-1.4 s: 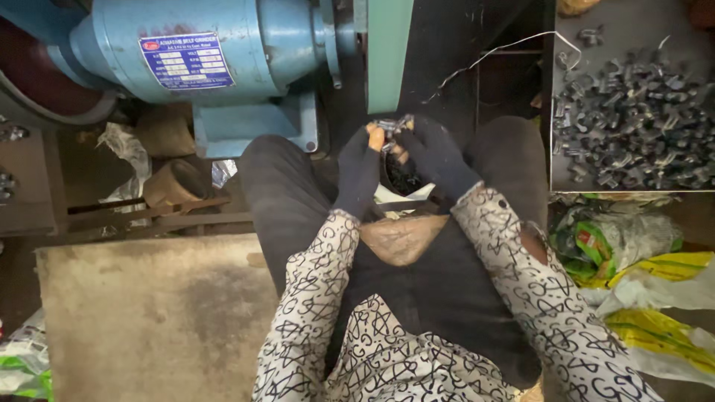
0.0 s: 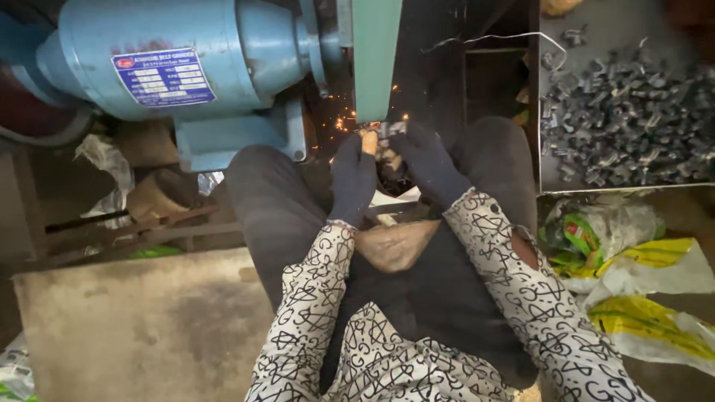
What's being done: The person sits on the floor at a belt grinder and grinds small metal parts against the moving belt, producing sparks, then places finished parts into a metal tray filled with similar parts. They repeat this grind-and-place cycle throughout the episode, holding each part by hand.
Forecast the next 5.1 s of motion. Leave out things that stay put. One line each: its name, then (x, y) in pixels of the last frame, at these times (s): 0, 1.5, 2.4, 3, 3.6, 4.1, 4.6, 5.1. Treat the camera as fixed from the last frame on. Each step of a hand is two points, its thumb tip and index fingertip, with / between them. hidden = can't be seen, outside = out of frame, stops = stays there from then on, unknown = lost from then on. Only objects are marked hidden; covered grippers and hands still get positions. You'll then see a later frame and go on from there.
small metal cross-shaped part: hidden (368, 148) (380, 132) (383, 135) (390, 130) (387, 149) (381, 131) (396, 137)
left hand: (371, 140)/(369, 142) (350, 141)/(361, 129) (373, 141)/(376, 139) (376, 146)/(380, 135) (376, 134)/(383, 135) (375, 145)/(376, 130) (367, 137)/(364, 138) (386, 161)/(385, 155)
right hand: (393, 136)/(384, 137) (370, 175)/(365, 166) (388, 141)/(381, 142) (390, 148)/(387, 143) (396, 132)/(396, 135) (393, 160)/(387, 154) (384, 140)/(387, 143) (453, 136)/(452, 124)

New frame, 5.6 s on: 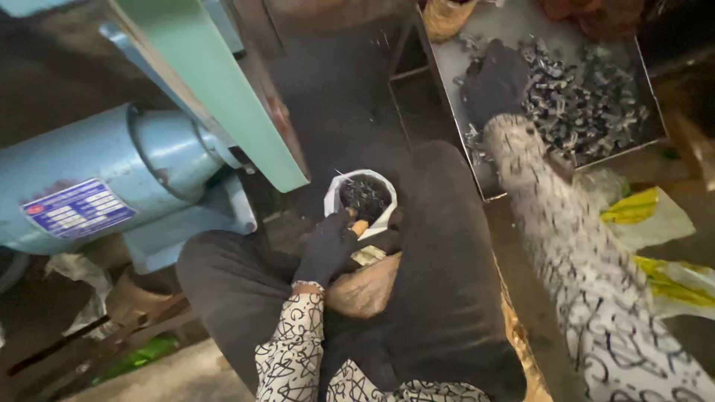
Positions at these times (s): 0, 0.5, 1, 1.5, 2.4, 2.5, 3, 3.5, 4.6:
small metal cross-shaped part: hidden (326, 210) (317, 182) (321, 178) (319, 189) (320, 185) (330, 180) (322, 186) hidden
small metal cross-shaped part: hidden (461, 90) (461, 90) (461, 90) (461, 90) (461, 90) (461, 90) (461, 90) (369, 166)
left hand: (360, 224)/(352, 213) (312, 206)/(318, 191) (311, 192)/(312, 199) (318, 192)/(323, 194) (309, 196)/(312, 185) (308, 194)/(310, 185) (323, 191)/(322, 185) (313, 196)/(310, 189) (338, 193)/(361, 197)
right hand: (468, 54)/(480, 44) (327, 223)/(332, 228) (319, 192)/(323, 195) (326, 187)/(320, 191) (328, 192)/(325, 197) (331, 185)/(329, 188) (339, 183)/(333, 182) (330, 186)/(328, 195) (373, 172)/(359, 152)

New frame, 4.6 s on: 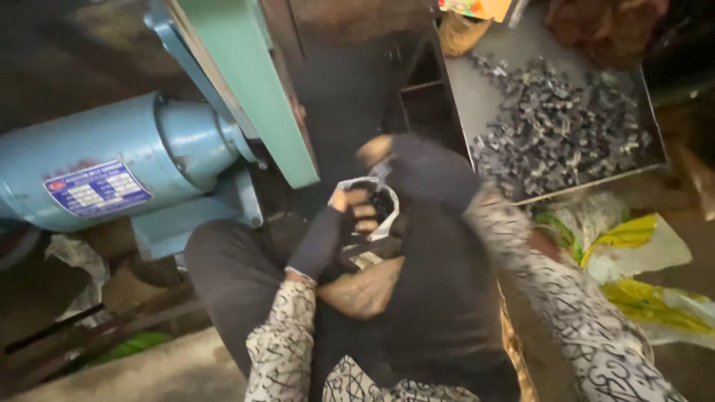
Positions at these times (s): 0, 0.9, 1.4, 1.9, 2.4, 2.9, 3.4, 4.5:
small metal cross-shaped part: (380, 169) (322, 186) (332, 179) (330, 194) (335, 179) (339, 204) (328, 183) hidden
small metal cross-shaped part: (481, 63) (481, 63) (481, 63) (481, 63) (481, 63) (481, 63) (481, 63) (392, 136)
left hand: (345, 195)/(367, 201) (322, 194)/(324, 190) (328, 193)/(332, 188) (323, 197)/(328, 187) (322, 189)/(326, 189) (330, 200)/(323, 184) (320, 190)/(318, 192) (346, 201)/(349, 190)
right hand: (384, 174)/(371, 154) (329, 194)/(333, 199) (336, 186)/(331, 191) (341, 198)/(341, 195) (341, 183)/(342, 180) (346, 212)/(339, 201) (334, 186)/(329, 188) (390, 149)/(388, 138)

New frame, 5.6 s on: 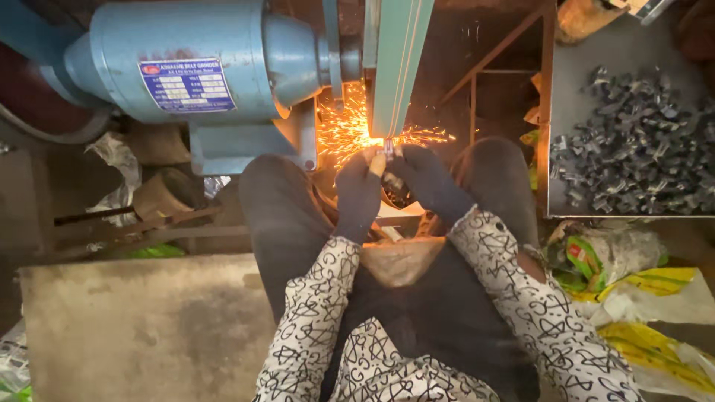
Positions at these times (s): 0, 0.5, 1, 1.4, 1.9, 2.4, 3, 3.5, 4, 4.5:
small metal cross-shaped part: (389, 146) (391, 145) (398, 142) (391, 148) (409, 145) (394, 152) (400, 140) hidden hidden hidden
small metal cross-shaped part: hidden hidden hidden hidden hidden hidden hidden hidden (379, 170) (386, 144)
left hand: (379, 156)/(379, 150) (386, 156)/(387, 151) (388, 160)/(388, 152) (378, 152)/(384, 145) (392, 150)/(394, 145) (377, 158)/(375, 143) (380, 150)/(380, 148) (423, 193)/(417, 178) (372, 152)/(382, 144) (377, 153)/(375, 156)
right hand: (390, 162)/(389, 167) (399, 156)/(391, 155) (403, 157)/(396, 149) (396, 157)/(390, 154) (414, 152)/(410, 148) (397, 156)/(388, 157) (404, 147)/(403, 141) (554, 112)/(559, 105) (394, 179)/(388, 182) (388, 155)/(387, 163)

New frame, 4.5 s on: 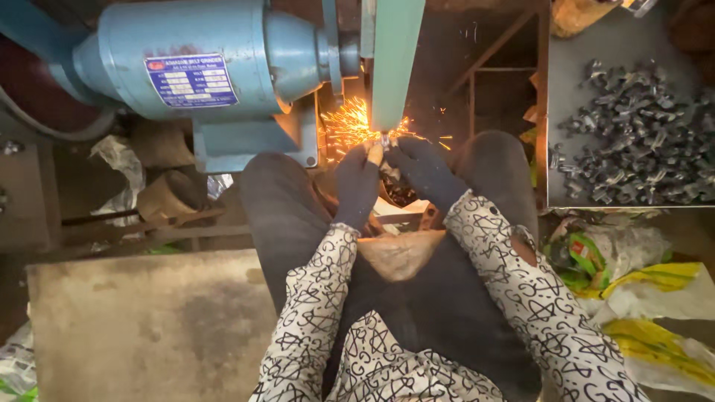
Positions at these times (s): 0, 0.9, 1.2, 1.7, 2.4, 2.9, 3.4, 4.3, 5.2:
small metal cross-shaped part: (385, 141) (398, 138) (398, 156) (399, 138) (393, 153) (398, 140) hidden hidden hidden
small metal cross-shaped part: hidden hidden hidden hidden hidden hidden hidden (388, 171) (390, 143)
left hand: (376, 149)/(375, 153) (391, 154)/(388, 142) (386, 153)/(390, 142) (385, 144)/(384, 147) (380, 159)/(377, 140) (386, 151)/(381, 150) (404, 197)/(396, 195) (379, 161)/(383, 147) (385, 153)/(384, 146)
right hand: (388, 151)/(387, 160) (403, 150)/(392, 140) (398, 162)/(392, 159) (403, 146)/(403, 150) (403, 160)/(393, 161) (406, 144)/(397, 143) (552, 137)/(555, 113) (388, 177)/(385, 184) (396, 154)/(387, 148)

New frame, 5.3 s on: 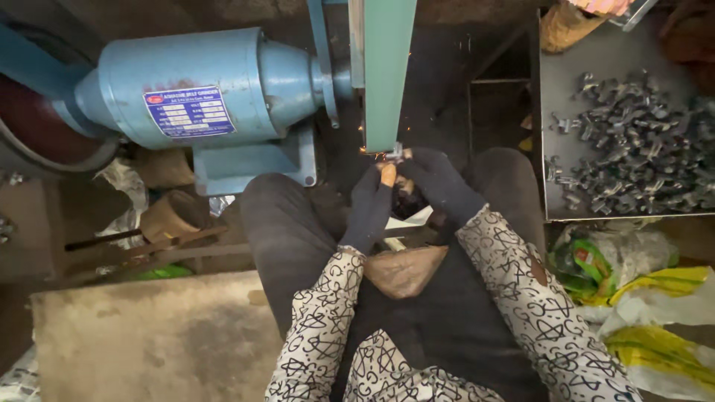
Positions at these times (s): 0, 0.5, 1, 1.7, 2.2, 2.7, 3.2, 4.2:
small metal cross-shaped part: (394, 155) (398, 166) (388, 157) (396, 175) (394, 156) (413, 178) hidden hidden
small metal cross-shaped part: (553, 170) (553, 170) (553, 170) (553, 170) (553, 170) (553, 170) (494, 140) (386, 159)
left hand: (387, 168)/(386, 162) (386, 171)/(392, 164) (377, 161)/(377, 161) (384, 176)/(381, 160) (376, 166)/(376, 161) (399, 197)/(397, 187) (402, 184)/(412, 187) (377, 166)/(377, 166)
right hand: (397, 167)/(386, 164) (403, 177)/(403, 173) (395, 158)/(396, 155) (405, 183)/(398, 182) (397, 161)/(394, 162) (500, 159)/(499, 144) (497, 153)/(493, 136) (388, 168)/(387, 175)

